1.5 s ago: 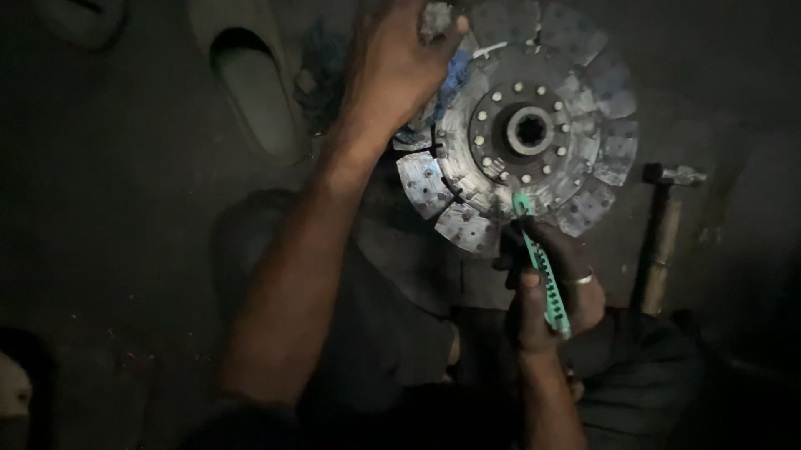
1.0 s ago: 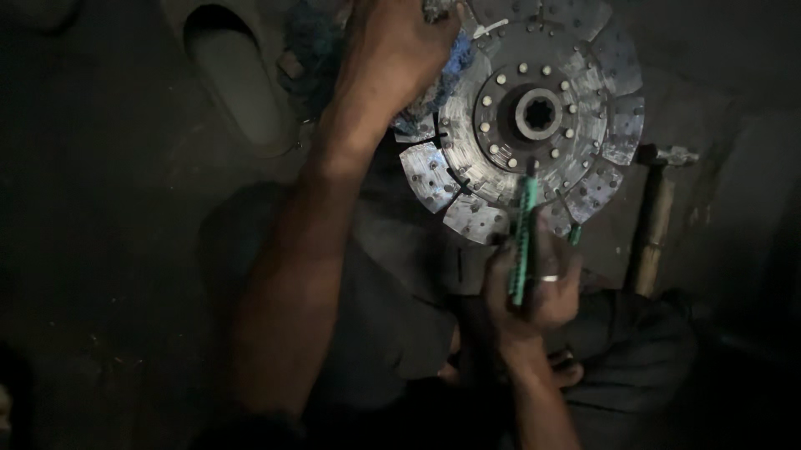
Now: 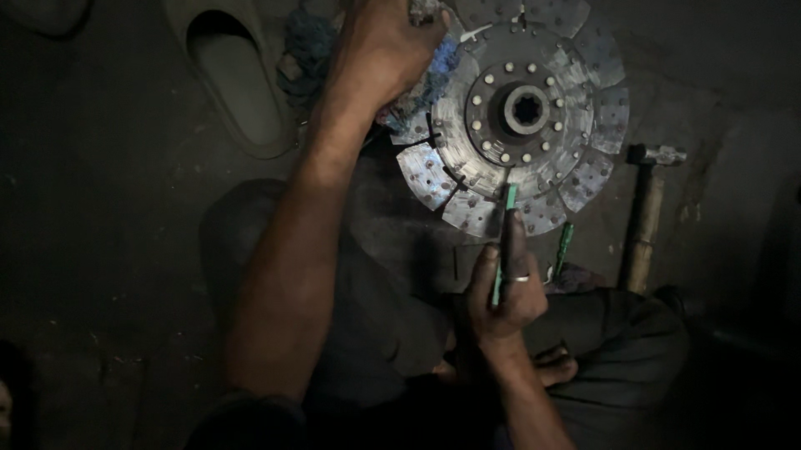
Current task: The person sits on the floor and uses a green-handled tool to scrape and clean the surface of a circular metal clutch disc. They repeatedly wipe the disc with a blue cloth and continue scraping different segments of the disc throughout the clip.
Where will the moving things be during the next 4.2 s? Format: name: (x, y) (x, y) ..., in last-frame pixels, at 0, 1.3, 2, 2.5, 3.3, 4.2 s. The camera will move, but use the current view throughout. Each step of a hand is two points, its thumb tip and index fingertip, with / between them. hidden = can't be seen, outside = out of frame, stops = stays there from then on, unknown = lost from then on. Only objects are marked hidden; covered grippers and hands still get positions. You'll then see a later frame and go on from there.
green-handled scraping knife: (504, 240) (523, 232) (506, 232) (524, 225) (526, 222) (511, 224)
right hand: (502, 246)/(524, 221) (509, 238)/(524, 214) (505, 234)/(526, 209) (505, 232)/(526, 208) (509, 224)/(518, 215) (511, 225)/(530, 202)

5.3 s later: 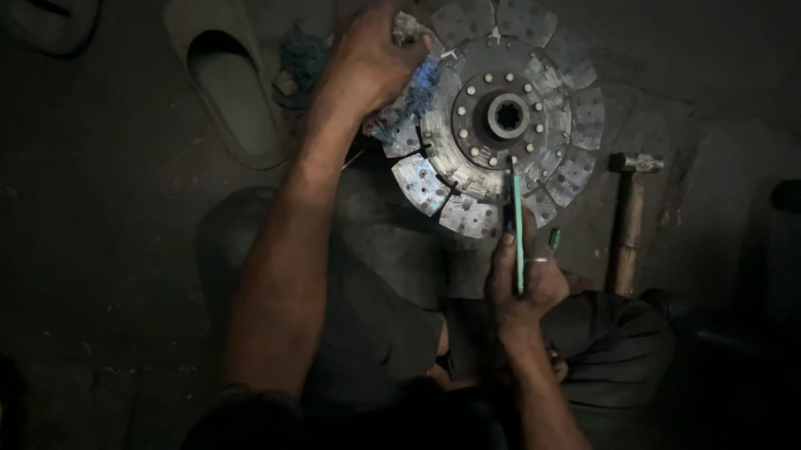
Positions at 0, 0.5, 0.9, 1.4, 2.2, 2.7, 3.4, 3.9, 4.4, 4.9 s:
green-handled scraping knife: (518, 229) (498, 237) (504, 242) (523, 232) (518, 230) (507, 231) (511, 235) (529, 231) (512, 235) (497, 239)
left hand: (429, 40)/outside (430, 36)/outside (431, 36)/outside (429, 44)/outside (425, 42)/outside (421, 47)/(411, 9) (420, 42)/outside (419, 44)/outside (421, 44)/outside (418, 43)/outside
right hand: (500, 234)/(517, 211) (499, 238)/(514, 219) (501, 246)/(514, 224) (516, 238)/(528, 215) (509, 235)/(519, 232) (508, 235)/(525, 215) (507, 240)/(517, 226) (506, 242)/(516, 252) (507, 238)/(516, 243) (503, 239)/(512, 246)

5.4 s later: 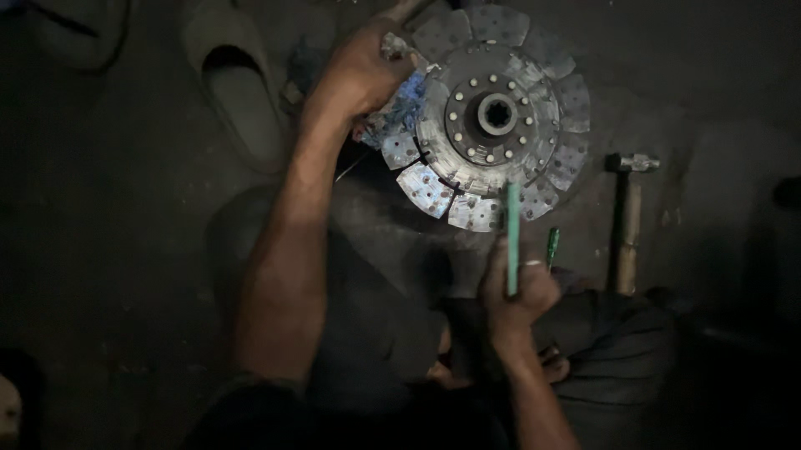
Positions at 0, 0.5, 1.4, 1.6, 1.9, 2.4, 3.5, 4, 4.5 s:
metal clutch disc: (489, 116) (499, 114) (498, 111) (497, 112) (481, 130) (475, 131) (482, 126) (484, 126) (491, 122)
green-handled scraping knife: (513, 234) (511, 234) (500, 234) (502, 240) (501, 250) (527, 234) (491, 247) (499, 247) (482, 256)
blue cloth rag: (399, 104) (407, 101) (406, 105) (402, 119) (388, 162) (394, 207) (402, 202) (403, 202) (410, 197)
left hand: (418, 62)/(414, 6) (422, 60)/(418, 3) (415, 63)/(409, 31) (412, 73)/(400, 45) (394, 121)/(384, 98) (399, 166)/(393, 148) (403, 160)/(394, 145) stops
right hand: (493, 244)/(499, 258) (498, 243)/(508, 262) (500, 237)/(510, 262) (499, 242)/(504, 283) (500, 252)/(510, 292) (502, 245)/(510, 279) (480, 255)/(498, 257) (478, 262)/(491, 285) (481, 263)/(490, 284)

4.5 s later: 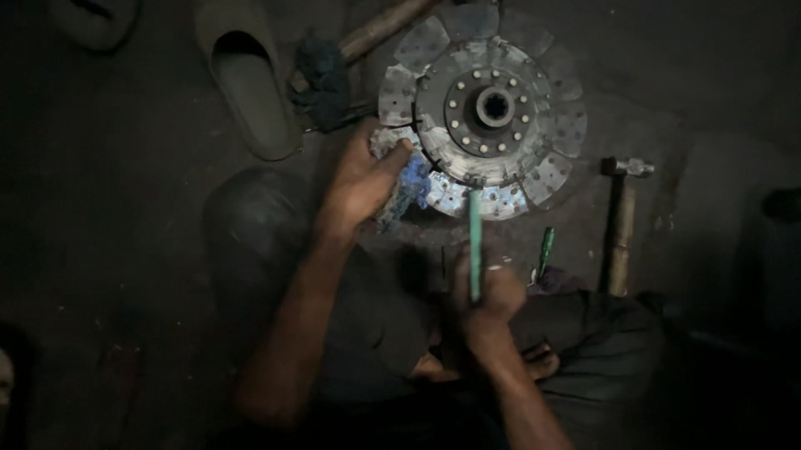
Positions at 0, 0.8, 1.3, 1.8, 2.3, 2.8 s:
green-handled scraping knife: (476, 240) (499, 236) (493, 234) (471, 242) (479, 237) (502, 230)

